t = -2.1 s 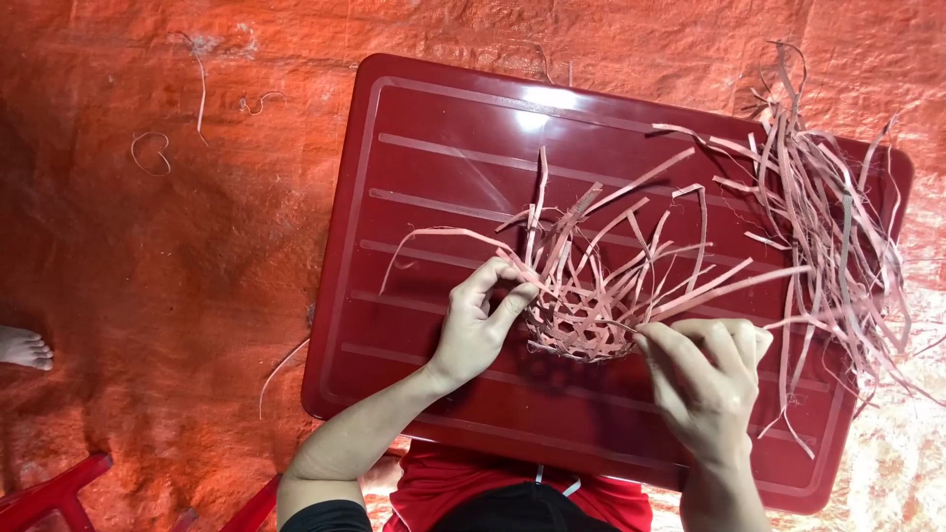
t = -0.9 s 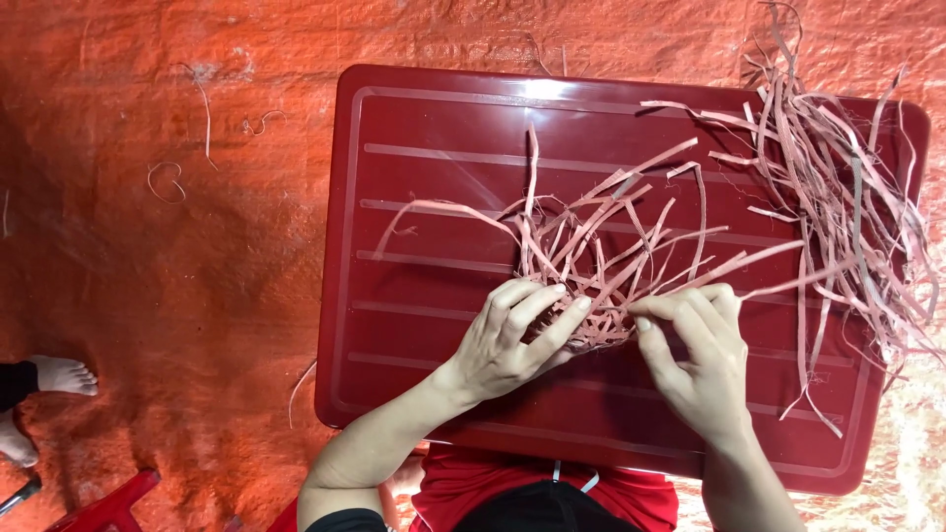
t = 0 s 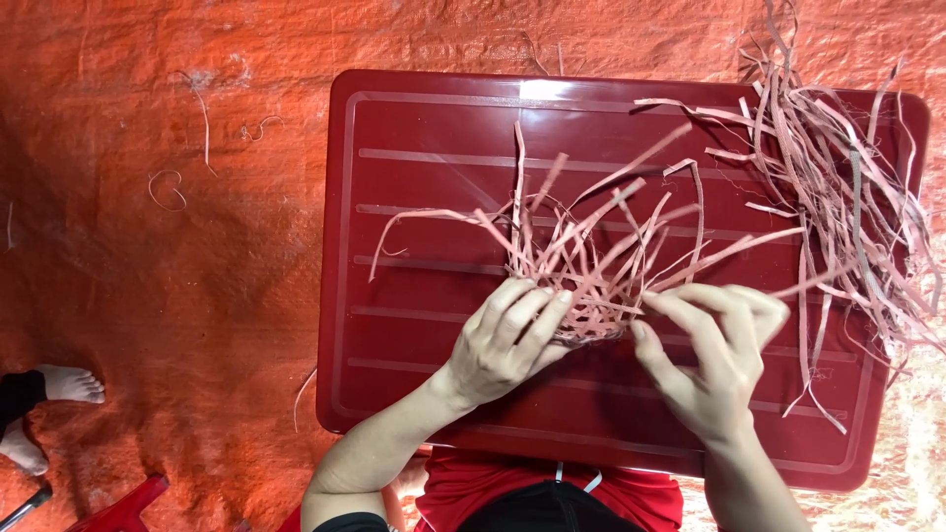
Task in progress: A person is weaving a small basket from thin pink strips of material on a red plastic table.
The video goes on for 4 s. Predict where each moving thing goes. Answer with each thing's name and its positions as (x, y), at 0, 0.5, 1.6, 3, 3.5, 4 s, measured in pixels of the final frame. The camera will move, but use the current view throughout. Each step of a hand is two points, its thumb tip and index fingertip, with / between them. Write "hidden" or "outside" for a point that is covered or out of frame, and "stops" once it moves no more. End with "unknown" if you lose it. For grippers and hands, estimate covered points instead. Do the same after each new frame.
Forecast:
left hand: (573, 355)/(566, 296) (574, 338)/(536, 284) (568, 334)/(593, 310) (574, 345)/(585, 310) (578, 356)/(616, 341) (582, 371)/(615, 356)
right hand: (633, 318)/(650, 296) (650, 324)/(645, 323) (644, 318)/(641, 319) (625, 314)/(658, 305) (616, 316)/(604, 320) (608, 331)/(596, 301)

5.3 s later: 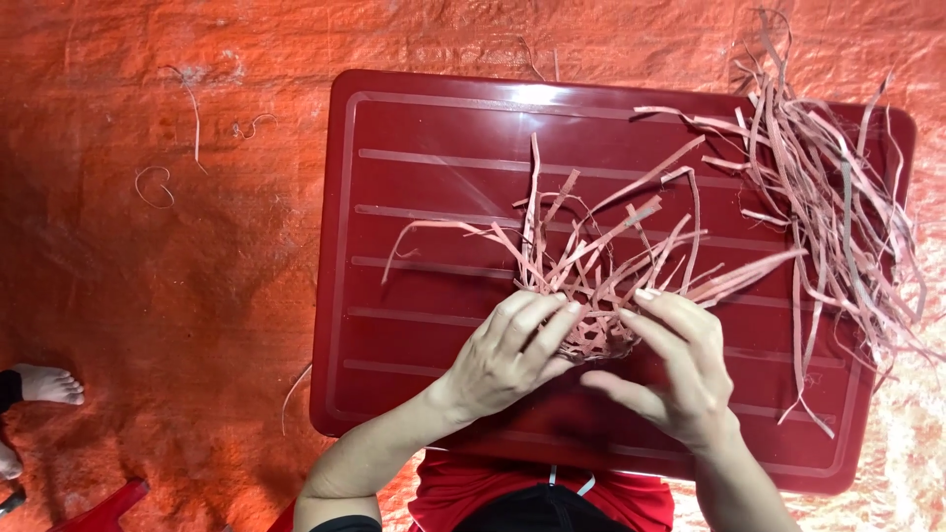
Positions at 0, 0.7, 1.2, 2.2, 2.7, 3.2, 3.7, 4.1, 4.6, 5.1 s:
small pink woven basket: (587, 315) (578, 317) (578, 317) (565, 318) (568, 317) (586, 313) (582, 318) (580, 316) (585, 318) (585, 310)
left hand: (575, 367)/(575, 307) (574, 354)/(570, 320) (564, 338)/(580, 318) (573, 351)/(561, 316) (576, 347)/(562, 315) (581, 355)/(550, 308) (582, 354)/(588, 312) (576, 363)/(585, 320) (571, 358)/(586, 326) (571, 348)/(554, 283)
right hand: (584, 375)/(629, 315) (570, 367)/(603, 324) (569, 363)/(602, 304) (565, 362)/(589, 312) (563, 359)/(588, 312) (602, 367)/(700, 333) (633, 329)/(632, 323) (619, 339)/(615, 337) (621, 338)/(614, 339) (649, 322)/(648, 326)

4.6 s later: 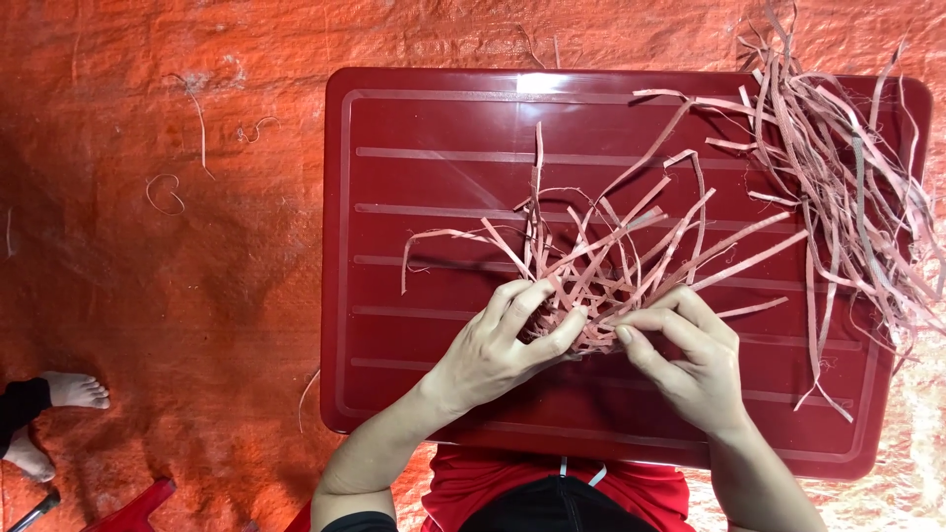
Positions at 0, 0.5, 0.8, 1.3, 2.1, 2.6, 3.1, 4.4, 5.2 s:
small pink woven basket: (582, 306) (583, 299) (584, 299) (582, 301) (577, 296) (577, 293) (580, 303) (559, 280) (561, 281)
left hand: (570, 348)/(583, 315) (570, 338)/(548, 272) (569, 336)/(566, 298) (565, 339)/(562, 299) (577, 330)/(579, 309) (578, 338)/(558, 288) (570, 343)/(557, 289) (567, 344)/(567, 336) (562, 345)/(579, 343)
right hand: (620, 326)/(613, 326) (650, 308)/(649, 312) (642, 306)/(641, 314) (629, 310)/(630, 314) (616, 321)/(617, 318) (649, 443)/(660, 409) (641, 309)/(638, 293) (575, 342)/(570, 339) (582, 338)/(581, 325)

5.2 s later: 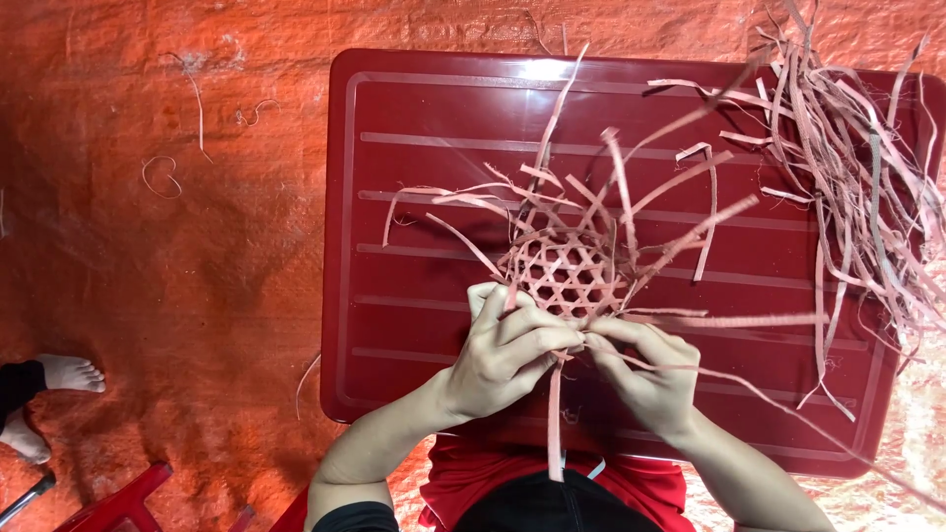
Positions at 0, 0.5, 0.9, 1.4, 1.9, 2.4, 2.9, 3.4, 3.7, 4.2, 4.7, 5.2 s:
small pink woven basket: (565, 278) (568, 287) (559, 285) (572, 291) (574, 304) (565, 337) (573, 340) (574, 342) (575, 342) (575, 350) stops
left hand: (565, 343)/(582, 341) (569, 344)/(578, 350) (566, 342)/(564, 342) (586, 364)/(588, 335) (572, 364)/(571, 366) (558, 342)/(545, 343) (565, 339)/(558, 337) (570, 358)/(566, 307) (571, 335)/(574, 285) (576, 348)/(579, 321) (569, 351)/(570, 341) (552, 331)/(564, 325)
right hand: (585, 335)/(583, 323) (602, 359)/(607, 343) (595, 361)/(593, 340) (610, 356)/(619, 351) (620, 402)/(648, 429) (618, 345)/(665, 353) (617, 354)/(631, 355) (599, 332)/(611, 315) (603, 328)/(619, 318) (592, 342)/(617, 316) (596, 340)/(620, 316) (595, 334)/(641, 294)

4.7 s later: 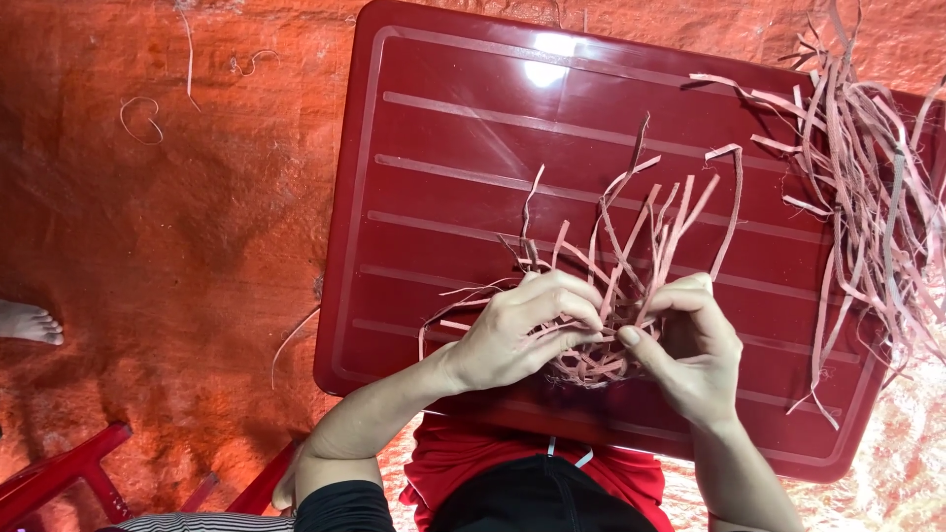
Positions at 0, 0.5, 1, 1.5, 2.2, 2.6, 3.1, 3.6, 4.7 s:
small pink woven basket: (597, 341) (597, 340) (600, 342) (606, 340) (605, 337) (600, 343) (599, 349) (593, 347) (613, 314)
left hand: (599, 338)/(603, 328) (583, 316)/(597, 312) (586, 315)/(598, 311) (584, 325)/(591, 313) (582, 318)/(590, 309) (583, 307)/(591, 308) (580, 317)/(590, 319) (587, 332)/(606, 333) (581, 319)/(585, 279)
right hand: (619, 330)/(645, 308) (618, 324)/(672, 287) (612, 330)/(620, 317) (699, 292)/(707, 305) (697, 276)/(701, 283) (693, 270)/(684, 279) (682, 273)/(688, 298) (616, 340)/(618, 336) (656, 313)/(658, 317)

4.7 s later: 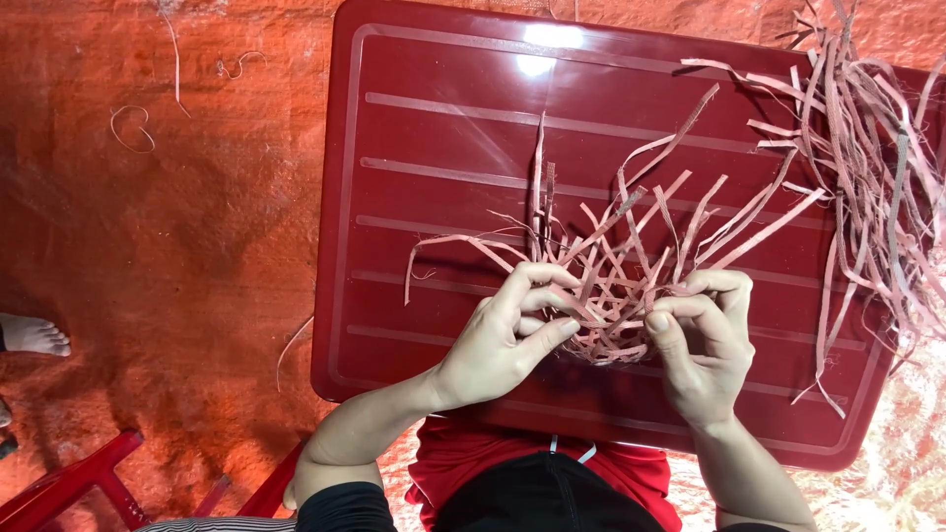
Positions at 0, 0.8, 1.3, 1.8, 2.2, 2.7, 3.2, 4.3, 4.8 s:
small pink woven basket: (606, 315) (603, 319) (602, 321) (602, 323) (598, 323) (621, 307) (615, 306) (615, 298) (616, 298)
left hand: (573, 323)/(575, 281) (585, 340)/(588, 305) (586, 338)/(585, 312) (594, 336)/(593, 323) (595, 340)/(591, 326) (598, 368)/(581, 290) (606, 344)/(601, 292) (609, 336)/(607, 295) (622, 337)/(632, 297)
right hand: (651, 312)/(654, 315) (636, 321)/(639, 323) (632, 319)/(636, 322) (621, 327)/(625, 326) (613, 332)/(618, 329) (678, 298)/(683, 295) (664, 299)/(661, 301) (658, 296)/(655, 298) (651, 298)/(654, 308)

